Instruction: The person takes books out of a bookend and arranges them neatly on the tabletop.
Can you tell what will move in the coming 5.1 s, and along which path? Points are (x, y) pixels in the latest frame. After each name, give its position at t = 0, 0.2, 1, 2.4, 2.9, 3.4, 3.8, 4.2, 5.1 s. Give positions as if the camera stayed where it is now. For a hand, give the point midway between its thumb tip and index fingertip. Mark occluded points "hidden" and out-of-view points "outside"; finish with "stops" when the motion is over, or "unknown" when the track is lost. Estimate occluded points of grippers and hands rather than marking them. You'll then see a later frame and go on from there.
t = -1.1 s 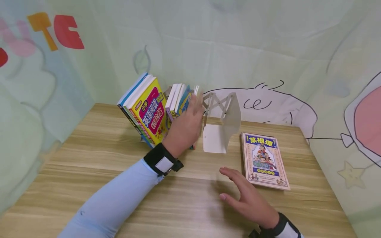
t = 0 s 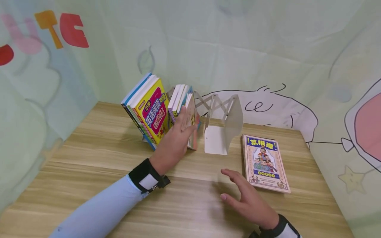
pink illustrated book: (192, 121) (192, 122) (196, 140) (219, 182) (256, 161) (269, 159) (266, 161) stops
left hand: (185, 131) (185, 131) (181, 151) (189, 173) (187, 167) unknown
right hand: (214, 181) (215, 181) (218, 180) (230, 180) (263, 163) (277, 160) (274, 161) (272, 164) (272, 163)

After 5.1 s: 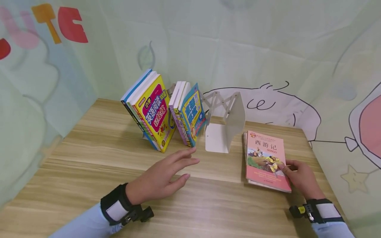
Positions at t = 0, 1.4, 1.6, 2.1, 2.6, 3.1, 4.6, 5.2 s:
left hand: (187, 168) (188, 165) (189, 166) (191, 167) (190, 139) (183, 108) (193, 116) (196, 118)
right hand: (274, 162) (243, 159) (230, 166) (218, 175) stops

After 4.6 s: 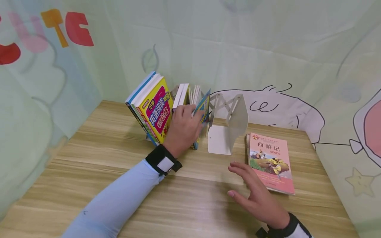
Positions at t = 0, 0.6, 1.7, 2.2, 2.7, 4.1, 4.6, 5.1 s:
blue book with yellow title panel: (201, 115) (201, 116) (203, 119) (199, 128) (194, 133) (224, 189) (249, 167) (281, 150)
left hand: (196, 117) (198, 120) (194, 133) (184, 140) (175, 148) (196, 193) (191, 177) (190, 179)
right hand: (222, 178) (221, 180) (221, 182) (223, 182) (224, 181) (229, 192) (251, 172) (286, 157)

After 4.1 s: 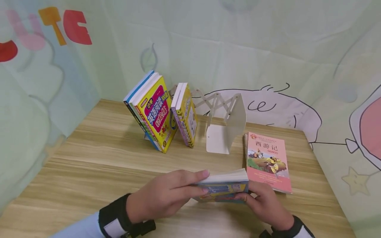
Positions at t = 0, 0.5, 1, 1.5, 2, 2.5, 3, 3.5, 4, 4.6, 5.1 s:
blue book with yellow title panel: (221, 187) (246, 165) (278, 149) (270, 160) stops
left hand: (194, 191) (189, 176) (188, 178) (187, 179) (187, 177) (186, 172) (187, 169) (189, 168) (188, 165) (183, 106) (185, 102)
right hand: (227, 190) (249, 171) (283, 156) (277, 162) (276, 166) (278, 161) (259, 157) (228, 169) (218, 175) stops

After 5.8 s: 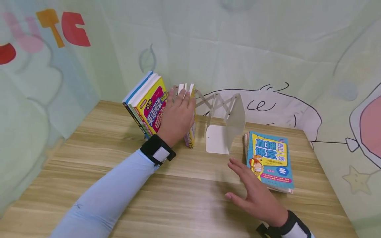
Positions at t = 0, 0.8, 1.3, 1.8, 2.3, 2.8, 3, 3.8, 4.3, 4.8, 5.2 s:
yellow Wimpy Kid book: (191, 116) (196, 114) (198, 115) (202, 121) (199, 128) (198, 140) (201, 149) (220, 188) (219, 183) (258, 158) (272, 152)
left hand: (187, 107) (192, 118) (195, 124) (195, 136) (189, 142) (185, 157) (186, 169) (195, 202) (193, 183) (189, 173) (189, 174)

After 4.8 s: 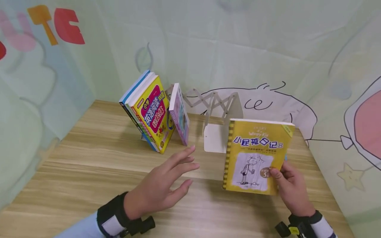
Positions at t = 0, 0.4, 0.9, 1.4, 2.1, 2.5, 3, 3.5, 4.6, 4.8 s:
yellow Wimpy Kid book: (257, 157) (270, 151) (268, 158) stops
lilac book: (180, 114) (180, 114) (180, 114) (180, 114) (180, 114) (180, 114) (180, 114) (180, 114) (187, 114) (189, 115)
left hand: (188, 173) (188, 173) (188, 175) (189, 176) (190, 176) (192, 177) (192, 177) (187, 133) (185, 110) (187, 111)
right hand: (260, 163) (275, 156) (276, 159) (279, 159) (238, 168) (218, 178) (212, 182) (213, 181) stops

